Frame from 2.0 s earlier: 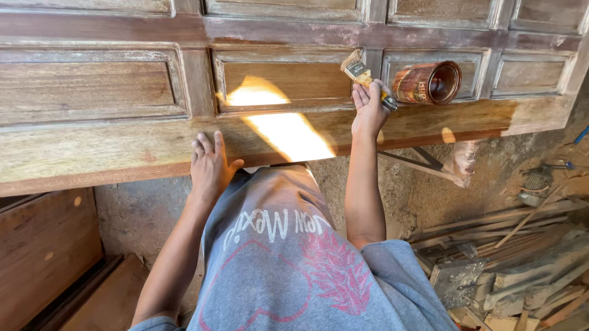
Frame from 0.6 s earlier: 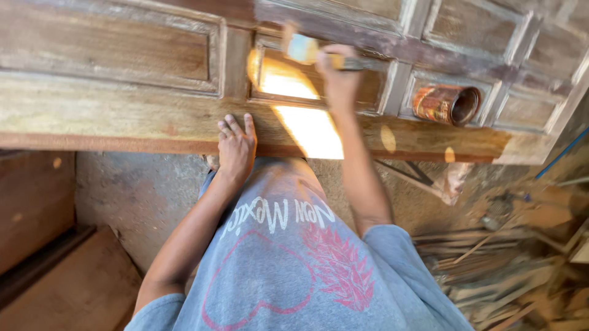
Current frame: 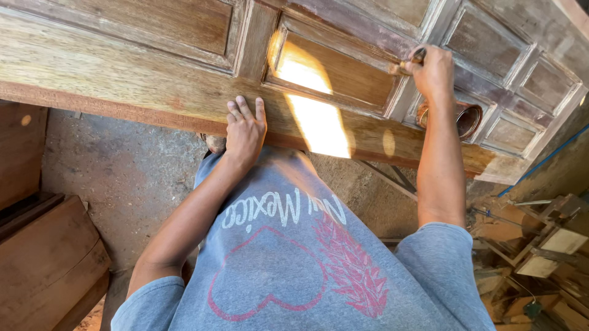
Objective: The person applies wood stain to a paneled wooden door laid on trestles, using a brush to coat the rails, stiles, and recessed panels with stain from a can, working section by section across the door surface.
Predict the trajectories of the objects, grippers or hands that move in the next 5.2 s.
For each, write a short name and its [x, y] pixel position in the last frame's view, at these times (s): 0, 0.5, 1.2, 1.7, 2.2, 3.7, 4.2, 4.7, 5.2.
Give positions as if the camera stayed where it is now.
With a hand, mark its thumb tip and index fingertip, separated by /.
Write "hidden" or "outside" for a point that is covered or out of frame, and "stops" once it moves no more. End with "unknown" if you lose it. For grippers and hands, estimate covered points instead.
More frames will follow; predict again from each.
paintbrush with yellow handle: [408, 63] [320, 19] [334, 24] [405, 61] [285, 40] [407, 99] [392, 56] [344, 34] [392, 53]
left hand: [252, 120]/[256, 97] [251, 118]/[255, 95] [252, 117]/[257, 93] [251, 119]/[256, 96] [247, 118]/[254, 95] [244, 120]/[250, 97] stops
right hand: [399, 53]/[402, 54] [318, 10]/[324, 6] [322, 14]/[335, 8] [399, 53]/[406, 51] [269, 28]/[278, 29] [406, 89]/[409, 90] [387, 56]/[391, 49] [332, 35]/[336, 32] [392, 45]/[394, 47]

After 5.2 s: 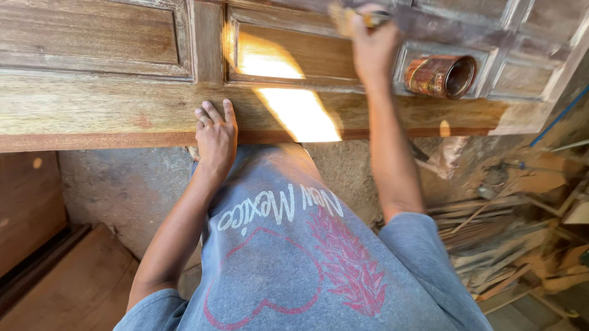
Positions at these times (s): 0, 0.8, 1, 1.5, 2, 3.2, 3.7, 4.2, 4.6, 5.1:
paintbrush with yellow handle: [357, 18] [410, 45] [392, 54] [386, 80] [399, 58] [354, 76] [294, 89] [319, 88] [380, 85] [328, 68]
right hand: [355, 10]/[359, 12] [407, 33]/[408, 35] [389, 47]/[389, 47] [383, 74]/[387, 73] [390, 56]/[393, 56] [356, 78]/[357, 74] [298, 102]/[297, 92] [313, 89]/[313, 85] [373, 84]/[371, 85] [323, 71]/[322, 71]

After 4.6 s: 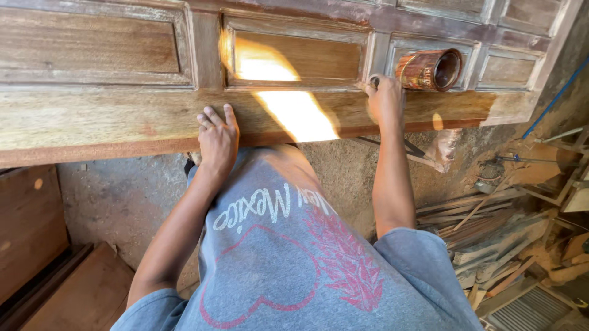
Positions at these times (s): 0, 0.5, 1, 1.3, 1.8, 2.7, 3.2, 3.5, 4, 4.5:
paintbrush with yellow handle: [370, 85] [320, 71] [273, 69] [301, 72] [353, 96] [476, 92] [470, 76] [453, 65] [447, 61] [464, 72]
left hand: [222, 125]/[223, 103] [221, 129]/[223, 104] [223, 128]/[224, 106] [225, 129]/[225, 106] [217, 126]/[220, 104] [279, 117]/[257, 91] [280, 117]/[251, 93] stops
right hand: [364, 84]/[362, 85] [315, 75]/[314, 74] [271, 74]/[272, 69] [299, 75]/[298, 73] [357, 94]/[357, 89] [482, 89]/[481, 88] [473, 72]/[473, 72] [455, 61]/[458, 61] [447, 58]/[451, 60] [470, 68]/[466, 70]

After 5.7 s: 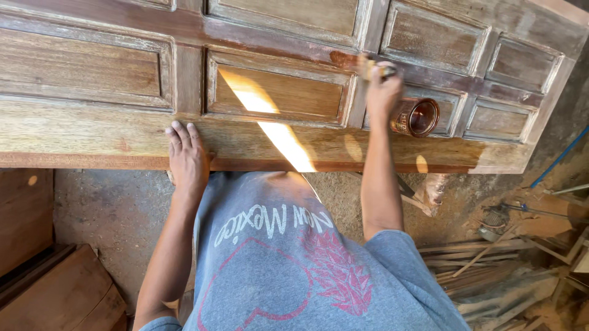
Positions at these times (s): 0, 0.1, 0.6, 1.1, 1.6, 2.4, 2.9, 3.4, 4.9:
paintbrush with yellow handle: [375, 69] [340, 64] [344, 61] [314, 62] [223, 37] [263, 46] [351, 80] [377, 78] [376, 65]
left hand: [212, 156]/[188, 125] [199, 145]/[188, 119] [210, 147]/[194, 121] [223, 156]/[202, 128] [216, 154]/[200, 129] [205, 150]/[199, 128] [213, 159]/[194, 133] [212, 159]/[188, 131] [194, 150]/[186, 129]
right hand: [378, 64]/[382, 66] [336, 56]/[340, 54] [345, 51]/[346, 53] [312, 47]/[313, 48] [220, 23]/[223, 24] [254, 32]/[257, 27] [351, 64]/[349, 65] [381, 68]/[382, 67] [377, 64]/[377, 57]

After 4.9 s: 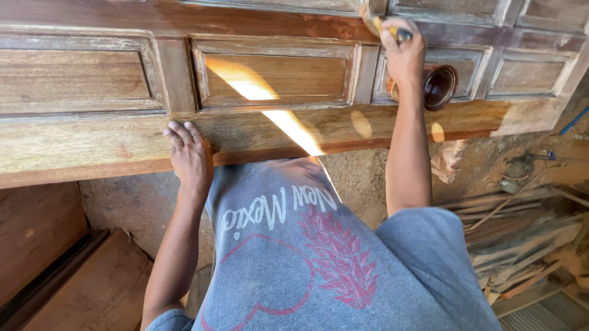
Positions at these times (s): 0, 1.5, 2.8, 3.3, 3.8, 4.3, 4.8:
paintbrush with yellow handle: [383, 27] outside [409, 143] [438, 160] [474, 166] [491, 164] [526, 154]
open can of wood stain: [430, 87] [430, 87] [430, 87] [430, 87] [430, 87] [421, 82] [453, 77]
left hand: [196, 141]/[184, 120] [213, 133]/[201, 113] [205, 130]/[185, 111] [255, 134]/[248, 139] [365, 100]/[368, 68] [391, 101]/[397, 56] [427, 94]/[432, 48]
right hand: [384, 24]/[384, 16] outside [417, 147]/[416, 138] [450, 162]/[447, 156] [486, 175]/[485, 168] [505, 171]/[502, 163] [540, 161]/[536, 154]

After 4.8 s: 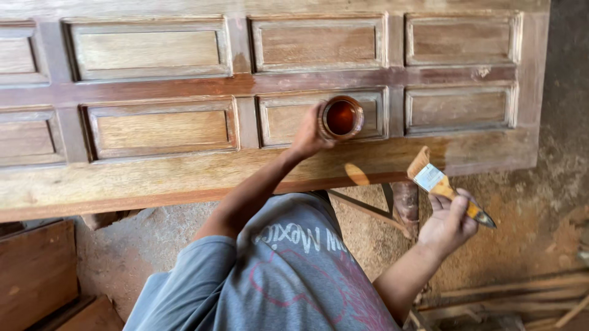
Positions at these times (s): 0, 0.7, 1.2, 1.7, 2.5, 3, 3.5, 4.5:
paintbrush with yellow handle: [447, 191] [416, 142] [390, 119] [372, 106] [391, 110] [412, 116] [425, 136] [275, 135]
open can of wood stain: [338, 120] [353, 116] stops
left hand: [338, 140]/[323, 99] [288, 153]/[268, 126] [270, 185]/[228, 158] [270, 188]/[229, 159] [270, 187]/[228, 158] [270, 186]/[228, 156] [257, 181]/[232, 156] [64, 131]/[23, 137]
right hand: [463, 198]/[461, 191] [421, 141]/[424, 136] [391, 115]/[395, 112] [367, 105]/[372, 102] [395, 100]/[396, 103] [417, 107]/[415, 110] [434, 133]/[433, 132] [280, 133]/[282, 126]

